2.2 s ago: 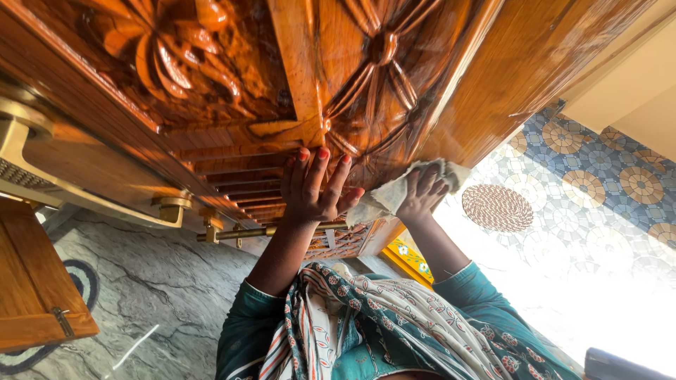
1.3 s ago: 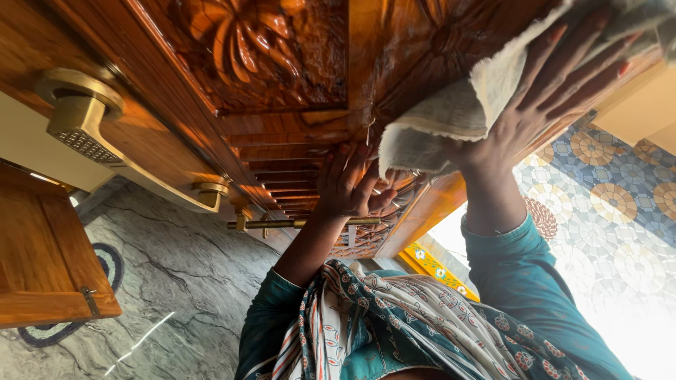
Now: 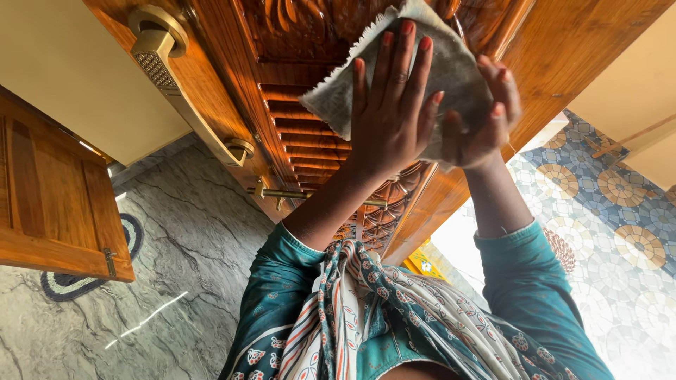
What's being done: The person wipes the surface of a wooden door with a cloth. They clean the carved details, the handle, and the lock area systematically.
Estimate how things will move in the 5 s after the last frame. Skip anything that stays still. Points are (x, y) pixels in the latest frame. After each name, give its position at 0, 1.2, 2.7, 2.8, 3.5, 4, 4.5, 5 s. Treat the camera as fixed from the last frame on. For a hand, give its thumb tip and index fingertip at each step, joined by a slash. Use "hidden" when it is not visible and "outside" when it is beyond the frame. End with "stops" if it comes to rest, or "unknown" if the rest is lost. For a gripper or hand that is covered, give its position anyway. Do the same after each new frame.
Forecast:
grey cleaning cloth with frayed edges: (407, 84) (381, 149) (317, 102) (312, 101) (227, 75) (230, 125) (267, 164) (260, 123)
left hand: (436, 97)/(421, 45) (435, 155)/(417, 118) (363, 118)/(343, 76) (359, 115)/(337, 76) (294, 70)/outside (279, 118)/(220, 79) (307, 150)/(251, 126) (309, 109)/(271, 79)
right hand: (458, 109)/(503, 105) (497, 137)/(513, 104) (391, 141)/(405, 110) (389, 139)/(401, 108) (352, 144)/(367, 110) (353, 150)/(368, 121) (357, 145)/(367, 119) (350, 149)/(364, 124)

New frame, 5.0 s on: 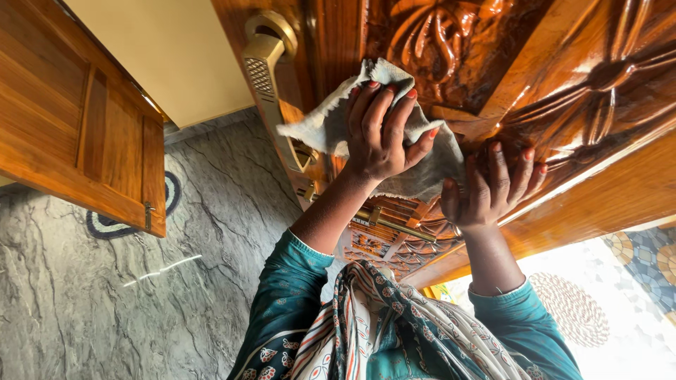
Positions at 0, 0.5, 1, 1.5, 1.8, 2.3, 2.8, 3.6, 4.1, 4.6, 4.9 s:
grey cleaning cloth with frayed edges: (380, 132) (424, 138) (388, 133) (345, 84) (345, 160) (358, 168) (409, 171) (562, 198) (531, 240) (507, 219) (441, 198)
left hand: (433, 130)/(410, 94) (488, 157)/(479, 118) (435, 147)/(416, 98) (415, 84)/(376, 11) (386, 174)/(363, 136) (396, 185)/(375, 151) (449, 190)/(438, 151) (607, 222)/(624, 185) (541, 215)/(583, 223) (494, 191)/(531, 196) (471, 216)/(473, 190)
right hand: (451, 178)/(472, 157) (456, 190)/(476, 168) (461, 193)/(476, 172) (452, 193)/(469, 174) (452, 192)/(469, 173) (469, 191)/(488, 174) (491, 207)/(516, 182) (626, 261)/(649, 226) (575, 266)/(611, 239) (546, 263)/(584, 237) (528, 252)/(567, 230)

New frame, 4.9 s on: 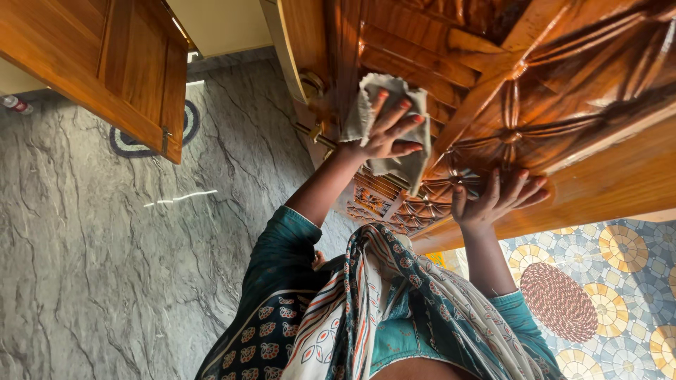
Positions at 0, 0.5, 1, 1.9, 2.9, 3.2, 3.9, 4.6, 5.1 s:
grey cleaning cloth with frayed edges: (391, 125) (332, 114) (426, 156) (454, 225) (404, 194) (380, 170) (389, 184) (392, 172) (406, 162)
left hand: (420, 150)/(419, 117) (373, 137)/(361, 102) (470, 186)/(472, 152) (468, 238)/(496, 239) (428, 210)/(449, 208) (407, 180)/(427, 173) (417, 197)/(428, 184) (410, 188)/(415, 172) (425, 174)/(424, 153)
right hand: (461, 188)/(499, 169) (447, 187)/(485, 178) (494, 221)/(523, 215) (502, 247)/(532, 234) (482, 201)/(518, 202) (440, 186)/(474, 187) (430, 196)/(460, 194) (432, 184)/(458, 179) (448, 162)/(477, 153)

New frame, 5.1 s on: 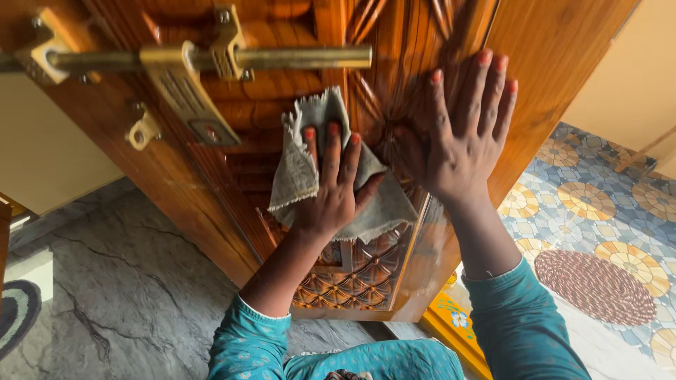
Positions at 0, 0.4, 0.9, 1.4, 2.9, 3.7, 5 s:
grey cleaning cloth with frayed edges: (333, 174) (392, 131) (473, 92) (393, 157) (178, 220) (329, 198) (478, 161)
left hand: (379, 179)/(351, 139) (445, 156)/(430, 92) (509, 129)/(538, 84) (432, 191)/(430, 144) (200, 205)/(137, 184) (399, 215)/(372, 184) (344, 219)/(312, 184)
right hand: (401, 128)/(440, 71) (484, 162)/(509, 86) (537, 174)/(545, 97) (415, 151)/(443, 96) (347, 189)/(373, 158) (390, 251)/(403, 197) (455, 161)/(520, 118)

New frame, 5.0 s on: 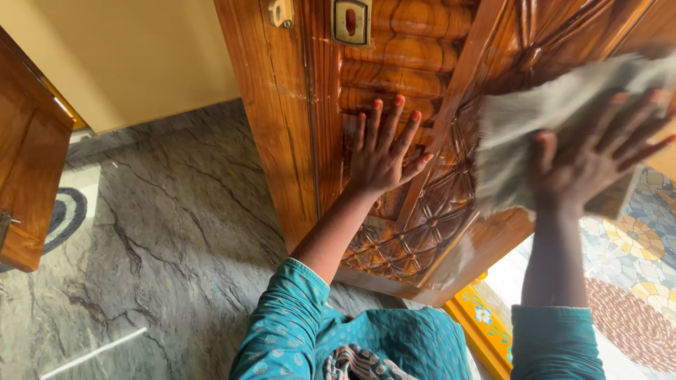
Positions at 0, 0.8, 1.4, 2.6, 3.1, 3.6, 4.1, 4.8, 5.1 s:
grey cleaning cloth with frayed edges: (565, 132) (510, 211) (481, 222) (409, 228) (433, 171) (400, 124) (361, 153) (339, 125) (288, 93)
left hand: (430, 155)/(416, 112) (430, 152)/(419, 113) (427, 152)/(417, 114) (386, 143)/(370, 105) (352, 143)/(345, 111) (320, 146)/(301, 113) (332, 194)/(309, 171) (376, 113)/(321, 75) (333, 61)/(252, 31)
right hand: (543, 128)/(621, 95) (469, 199)/(521, 182) (446, 214)/(495, 201) (393, 227)/(387, 207) (394, 185)/(394, 145) (345, 141)/(372, 96) (345, 178)/(340, 137) (416, 152)/(439, 110) (414, 149)/(442, 109)

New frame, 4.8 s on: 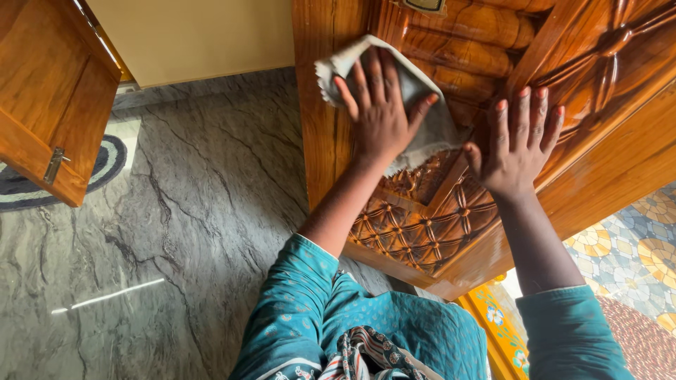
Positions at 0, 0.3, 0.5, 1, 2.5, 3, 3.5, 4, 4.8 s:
grey cleaning cloth with frayed edges: (391, 106) (349, 64) (342, 62) (344, 135) (456, 129) (498, 166) (563, 151) (656, 164) (502, 242)
left hand: (433, 97)/(380, 51) (401, 35)/outside (399, 38)/outside (383, 136)/(334, 94) (526, 151)/(492, 102) (529, 191)/(542, 163) (507, 190)/(520, 169) (476, 171)/(476, 133) (476, 174)/(476, 138)
right hand: (468, 143)/(502, 100) (465, 140)/(504, 100) (462, 137)/(500, 99) (462, 140)/(500, 101) (564, 203)/(613, 181) (494, 221)/(517, 191) (536, 161)/(590, 126) (637, 117)/outside (455, 227)/(480, 212)

